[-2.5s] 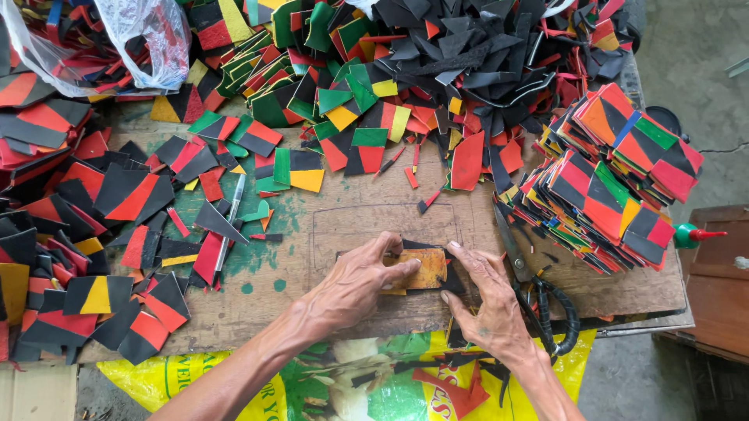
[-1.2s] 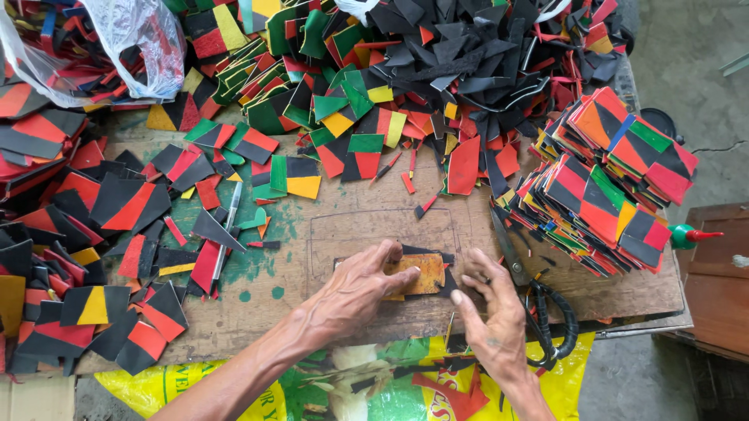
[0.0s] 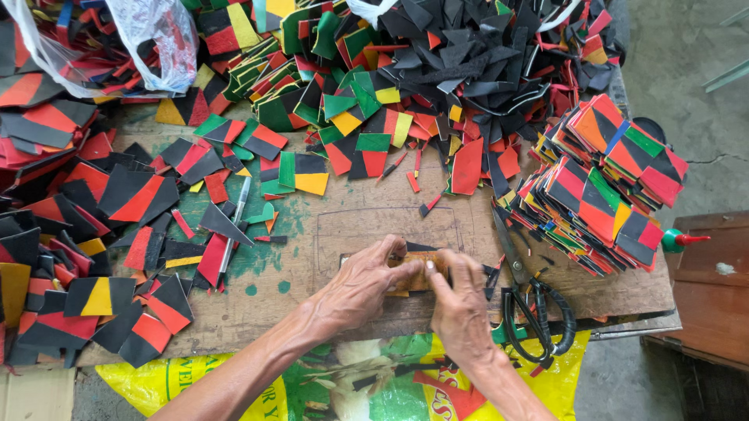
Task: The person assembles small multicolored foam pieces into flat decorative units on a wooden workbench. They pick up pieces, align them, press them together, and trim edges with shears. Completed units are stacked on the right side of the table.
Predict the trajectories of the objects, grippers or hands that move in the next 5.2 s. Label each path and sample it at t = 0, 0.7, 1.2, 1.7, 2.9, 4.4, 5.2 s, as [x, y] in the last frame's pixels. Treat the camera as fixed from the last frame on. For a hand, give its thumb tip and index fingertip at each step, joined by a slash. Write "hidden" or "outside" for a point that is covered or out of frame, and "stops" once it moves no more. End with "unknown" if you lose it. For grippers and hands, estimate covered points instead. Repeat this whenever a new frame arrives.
white ballpoint pen: [235, 225] [248, 193] [222, 202] [323, 210] [488, 286] [495, 280] [477, 236]
worn orange-brown rectangular template: [410, 271] [396, 273] [391, 273] [393, 268] [361, 257] [360, 255] [442, 267]
left hand: [388, 285]/[421, 260] [254, 209]/[238, 203] [231, 197]/[227, 191] [391, 190]/[391, 179] [449, 284]/[459, 283] [458, 272]/[473, 273] [456, 257]/[468, 250]
right hand: [440, 285]/[429, 262] [394, 292]/[397, 266] [393, 297]/[395, 263] [387, 287]/[390, 263] [384, 300]/[392, 272] [383, 301]/[392, 269] [384, 290]/[396, 259]

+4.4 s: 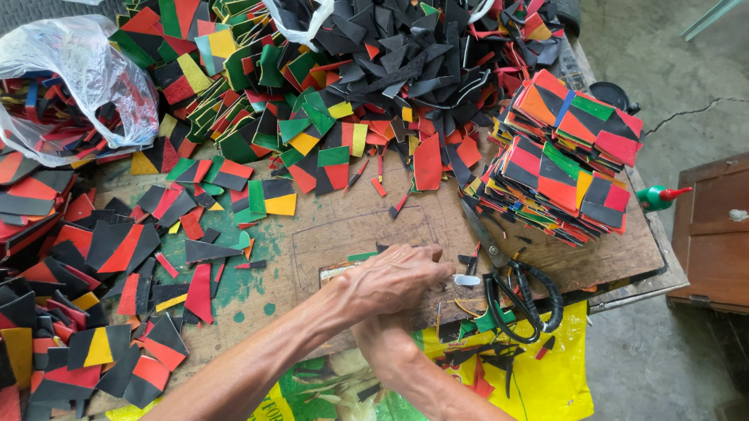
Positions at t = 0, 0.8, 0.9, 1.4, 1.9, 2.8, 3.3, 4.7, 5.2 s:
white ballpoint pen: [462, 280] [439, 238] [438, 236] [437, 223] [436, 229] [371, 243] [418, 201] [319, 269] [311, 244]
worn orange-brown rectangular template: [336, 274] [419, 272] [419, 272] [419, 270] [410, 271] [389, 274] [387, 276] [364, 283] [366, 285]
left hand: [426, 276]/[443, 276] [422, 262]/[434, 253] [423, 256]/[430, 249] [423, 241]/[428, 233] [421, 245]/[428, 235] [381, 258]/[382, 249] [394, 232]/[401, 225] [315, 289]/[310, 288] [344, 250]/[348, 244]
right hand: [365, 315]/[370, 282] [365, 304]/[373, 272] [366, 300]/[373, 268] [364, 301]/[373, 270] [363, 298]/[370, 274] [365, 303]/[369, 271] [363, 300]/[369, 277] [358, 303]/[363, 273] [358, 304]/[363, 273]

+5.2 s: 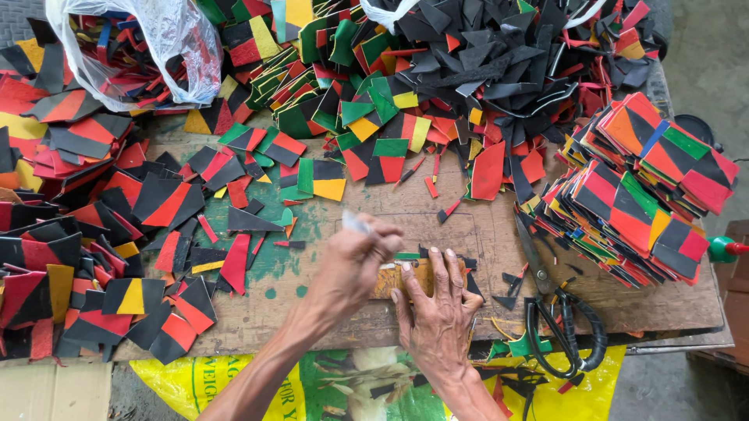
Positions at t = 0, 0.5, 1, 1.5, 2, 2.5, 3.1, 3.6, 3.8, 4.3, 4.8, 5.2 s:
white ballpoint pen: [363, 229] [408, 244] [398, 243] [397, 244] [372, 247] [309, 257] [336, 281] [345, 296] [346, 297] [343, 295] [348, 303] [350, 315]
left hand: [396, 242]/[399, 236] [422, 258]/[427, 247] [416, 259]/[421, 246] [413, 258]/[416, 249] [384, 257]/[389, 248] [343, 255]/[349, 254] [353, 276]/[353, 265] [348, 301]/[357, 286] [351, 304]/[358, 288] [354, 303]/[358, 290] [352, 305]/[364, 290] [360, 308]/[366, 295]

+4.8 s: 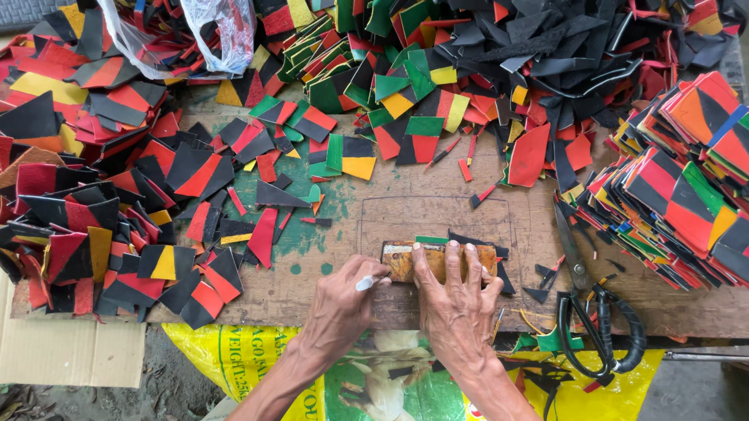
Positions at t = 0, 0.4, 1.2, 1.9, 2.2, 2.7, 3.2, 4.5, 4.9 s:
white ballpoint pen: [369, 282] [370, 295] [372, 304] [368, 303] [368, 296] [382, 272] [409, 288] [462, 311] [460, 318]
left hand: [372, 285]/[385, 271] [380, 288]/[387, 276] [382, 299]/[394, 285] [383, 297]/[395, 284] [384, 296]/[394, 283] [400, 285]/[404, 276] [404, 296]/[419, 282] [462, 308]/[486, 292] [472, 313]/[495, 293]
right hand: [425, 284]/[417, 246] [426, 284]/[416, 245] [425, 284]/[418, 245] [423, 284]/[417, 246] [424, 283]/[417, 245] [458, 280]/[441, 259] [458, 280]/[448, 264] [502, 275]/[472, 242] [505, 265]/[469, 243]

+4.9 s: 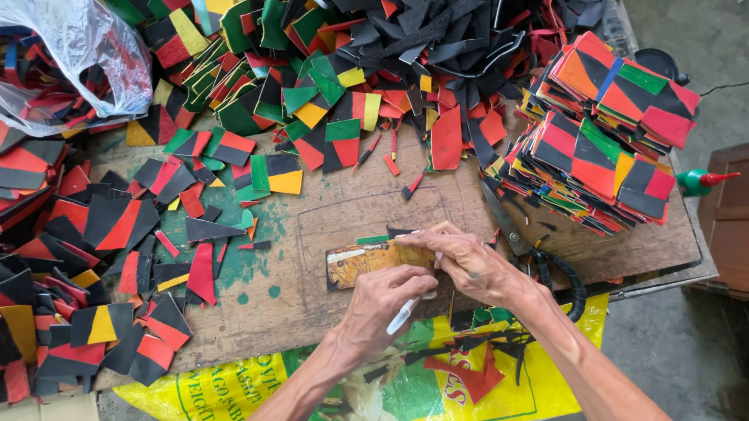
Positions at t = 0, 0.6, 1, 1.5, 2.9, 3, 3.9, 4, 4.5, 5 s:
white ballpoint pen: [404, 313] [389, 293] [315, 262] [339, 220] [252, 199] [252, 212] [242, 231] stops
worn orange-brown rectangular template: [380, 261] [381, 256] [386, 261] [374, 263] [295, 209] [283, 212] [265, 218] stops
large black-handled shears: [525, 254] [525, 254] [525, 254] [525, 254] [525, 254] [525, 254] [536, 253] [540, 262] [535, 279] [549, 283]
black foam piece with red triangle: [403, 233] [403, 233] [403, 233] [403, 233] [403, 233] [403, 233] [403, 233] [403, 233] [431, 262] [434, 240]
left hand: [416, 306]/[432, 283] [397, 312]/[411, 281] [369, 260]/[369, 249] [332, 258]/[325, 234] [254, 234]/[248, 221] [244, 238]/[227, 220] [351, 246]/[347, 224] [376, 233]/[378, 216] [415, 235]/[424, 214] [429, 228]/[424, 201]
right hand: [440, 253]/[403, 239] [443, 256]/[401, 238] [397, 286]/[392, 259] [421, 280]/[397, 249] [477, 255]/[479, 216] [494, 282]/[490, 249] [555, 318]/[577, 282] [552, 329]/[575, 293] [545, 345]/[561, 309] [557, 352]/[564, 321]

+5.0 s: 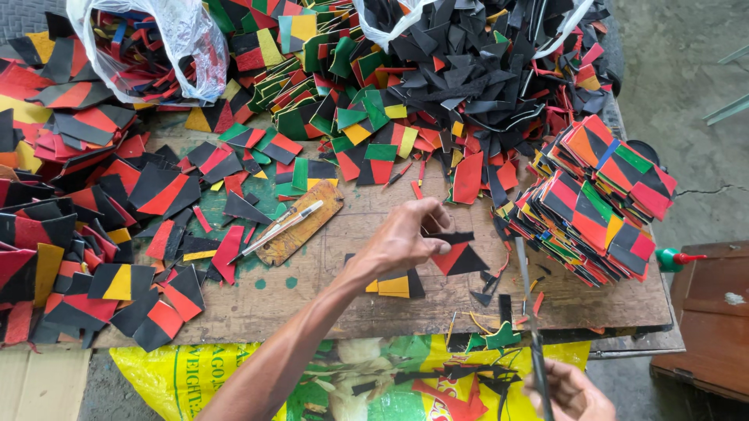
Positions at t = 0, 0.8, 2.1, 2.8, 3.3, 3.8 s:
large black-handled shears: [532, 327] [462, 374] [448, 350] [453, 353] [464, 356] [458, 351]
black foam piece with red triangle: [454, 255] [415, 261] [424, 283] [420, 286] [433, 300] [436, 296]
left hand: [446, 249]/[444, 227] [420, 269]/[413, 244] [432, 292]/[426, 267] [430, 295]/[424, 267] [441, 312]/[431, 291] [424, 312]/[441, 291]
right hand: [537, 393]/[544, 364] [439, 408]/[448, 379] [424, 379]/[433, 370] [448, 389]/[442, 385] [444, 387]/[441, 391] [431, 400]/[440, 392]

